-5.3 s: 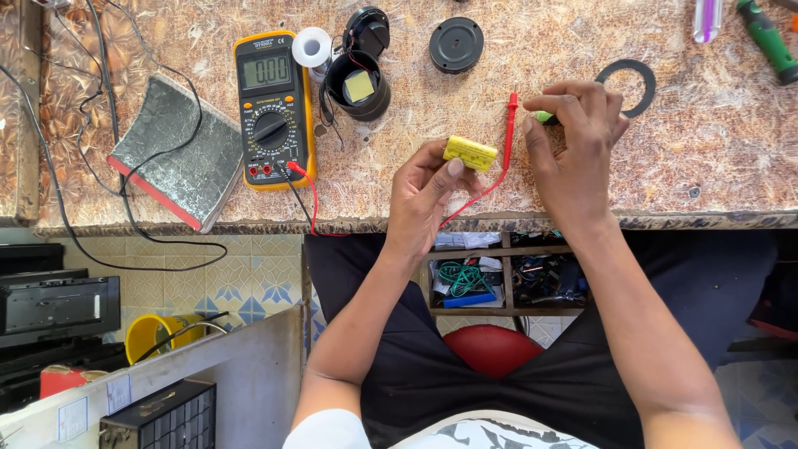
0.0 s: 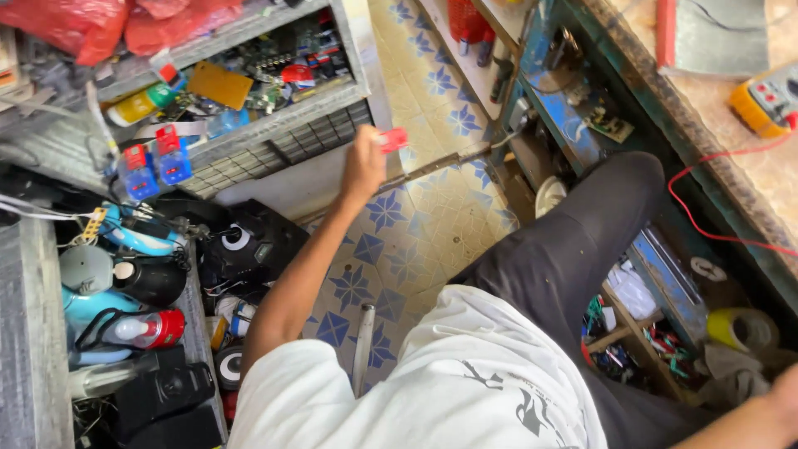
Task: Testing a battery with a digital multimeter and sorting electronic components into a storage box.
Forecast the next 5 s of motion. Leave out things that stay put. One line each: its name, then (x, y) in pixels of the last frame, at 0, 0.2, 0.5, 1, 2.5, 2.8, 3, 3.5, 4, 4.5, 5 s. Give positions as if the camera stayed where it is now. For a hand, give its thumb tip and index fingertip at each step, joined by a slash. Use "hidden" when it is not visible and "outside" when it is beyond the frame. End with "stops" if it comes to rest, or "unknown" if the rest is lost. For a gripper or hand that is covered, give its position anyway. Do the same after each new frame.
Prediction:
small red box: (393, 140) (492, 153) (574, 210) (597, 233) hidden outside outside outside hidden hidden hidden
left hand: (373, 144)/(380, 139) (474, 145)/(482, 155) (561, 194)/(566, 207) (596, 209)/(601, 222) (559, 249)/(581, 251) (554, 246)/(583, 253) (564, 248)/(583, 258) outside outside outside outside

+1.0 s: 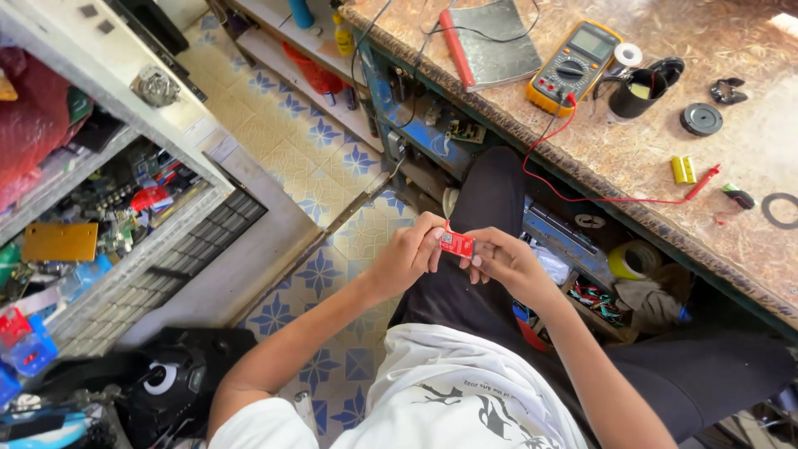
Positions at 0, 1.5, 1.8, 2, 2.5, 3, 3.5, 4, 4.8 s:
yellow battery pack: (682, 170) (682, 170) (682, 170) (682, 170) (682, 170) (682, 170) (682, 170) (682, 170) (707, 149)
small red box: (456, 243) hidden (792, 93) (792, 93) (792, 93) hidden hidden hidden hidden
black wired plastic cap: (667, 70) (667, 70) (667, 70) (667, 70) (667, 70) (667, 70) (667, 70) (667, 70) (690, 68)
left hand: (437, 230)/(447, 237) (445, 262)/(461, 257) (440, 261)/(465, 258) (449, 260)/(467, 261) (640, 168)/(651, 163) (647, 114)/(654, 85) (685, 99)/(659, 114) (696, 58)/(682, 49) (689, 58)/(686, 56)

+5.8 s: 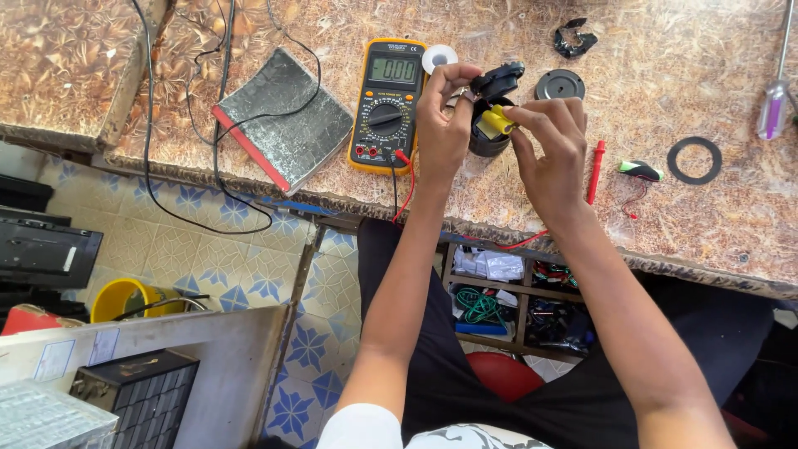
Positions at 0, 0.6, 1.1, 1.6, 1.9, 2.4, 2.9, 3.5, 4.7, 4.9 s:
black wired plastic cap: (499, 81) (498, 80) (500, 84) (502, 90) (501, 89) (497, 85) (496, 84) (497, 85) (491, 111) (490, 112)
left hand: (467, 97)/(478, 79) (465, 96)/(478, 81) (467, 98)/(479, 83) (471, 102)/(484, 83) (472, 102)/(480, 84) (469, 100)/(474, 84) (468, 99)/(473, 85) (470, 100)/(473, 84) (463, 110)/(472, 112) (463, 109)/(472, 108)
right hand: (508, 123)/(506, 110) (503, 125)/(498, 111) (515, 119)/(500, 106) (502, 128)/(509, 127) (495, 131)/(499, 125) (480, 137)/(489, 125) (490, 132)/(497, 119) (517, 130)/(494, 128) (513, 124)/(506, 108) (510, 122)/(503, 113)

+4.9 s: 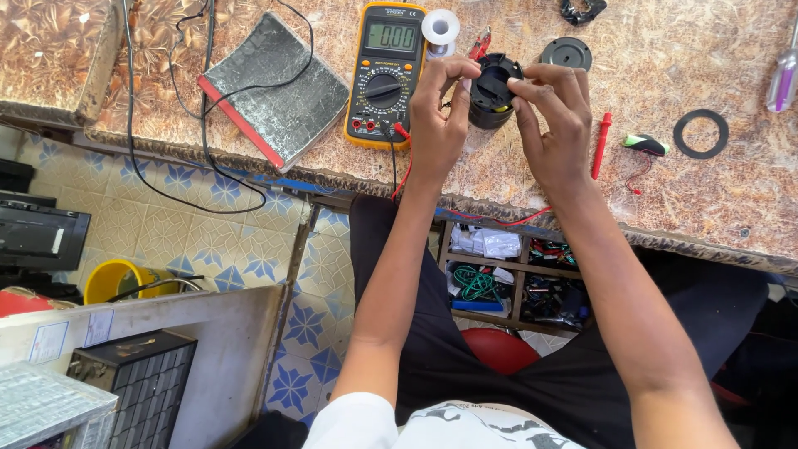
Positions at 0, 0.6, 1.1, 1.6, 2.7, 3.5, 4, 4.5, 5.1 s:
black wired plastic cap: (495, 81) (496, 80) (496, 80) (495, 79) (501, 84) (522, 81) (536, 99) (524, 95) (488, 71)
left hand: (466, 79)/(476, 76) (467, 78)/(479, 75) (471, 77)/(478, 69) (471, 81)/(477, 69) (520, 112)/(506, 66) (526, 104)/(527, 79) (537, 102)/(534, 92) (536, 104)/(526, 90) (468, 79)/(470, 61)
right hand: (515, 92)/(509, 83) (514, 95)/(510, 86) (510, 96)/(511, 82) (520, 91)/(514, 80) (550, 91)/(532, 74) (539, 93)/(540, 76) unknown

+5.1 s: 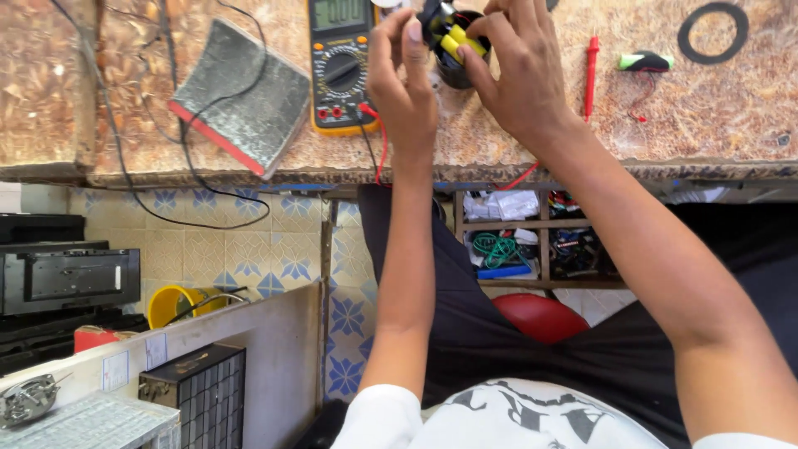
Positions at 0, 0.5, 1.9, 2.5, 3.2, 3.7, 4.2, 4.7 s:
yellow battery pack: (461, 44) (449, 30) (605, 79) (585, 77) (522, 67) (521, 74) (505, 63) (510, 65)
red multimeter probe: (590, 76) (590, 76) (590, 76) (590, 76) (590, 76) (586, 75) (583, 86) (578, 89)
left hand: (413, 34)/(414, 13) (411, 38)/(403, 15) (569, 106)/(561, 66) (571, 86)/(569, 59) (499, 64)/(521, 57) (501, 61)/(521, 61) (495, 51)/(520, 57) (503, 50)/(509, 65)
right hand: (458, 40)/(475, 33) (453, 40)/(472, 32) (625, 79)/(596, 74) (610, 85)/(616, 56) (654, 61)/(635, 59) (578, 85)/(584, 55) (594, 88)/(585, 71) (589, 89)/(578, 80)

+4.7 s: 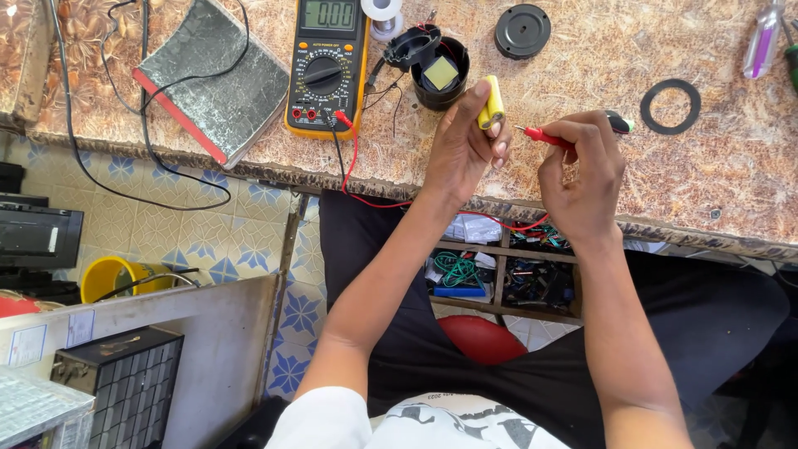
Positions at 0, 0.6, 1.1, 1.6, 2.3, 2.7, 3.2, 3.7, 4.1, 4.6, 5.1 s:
yellow battery pack: (490, 102) (495, 102) (499, 107) (516, 110) (526, 117) (540, 131) (543, 134) (540, 135) (540, 134) (542, 124) (536, 127)
red multimeter probe: (547, 138) (541, 139) (542, 138) (569, 142) (569, 141) (591, 167) (580, 171) (568, 183) (564, 187) (600, 162) (587, 123)
left hand: (483, 89)/(488, 103) (488, 90)/(493, 108) (492, 92)/(497, 111) (519, 115)/(513, 99) (541, 131)/(530, 105) (552, 140)/(548, 120) (549, 141)/(551, 124) (545, 140)/(541, 125) (546, 142)/(540, 127) (553, 142)/(541, 117) (542, 139)/(545, 114)
right hand: (557, 141)/(548, 130) (552, 140)/(542, 130) (553, 141)/(542, 131) (575, 139)/(567, 131) (578, 135)/(572, 133) (563, 147)/(567, 126) (552, 141)/(552, 137) (547, 146)/(551, 154) (545, 149)/(549, 156) (574, 166)/(589, 125) (588, 128)/(604, 122)

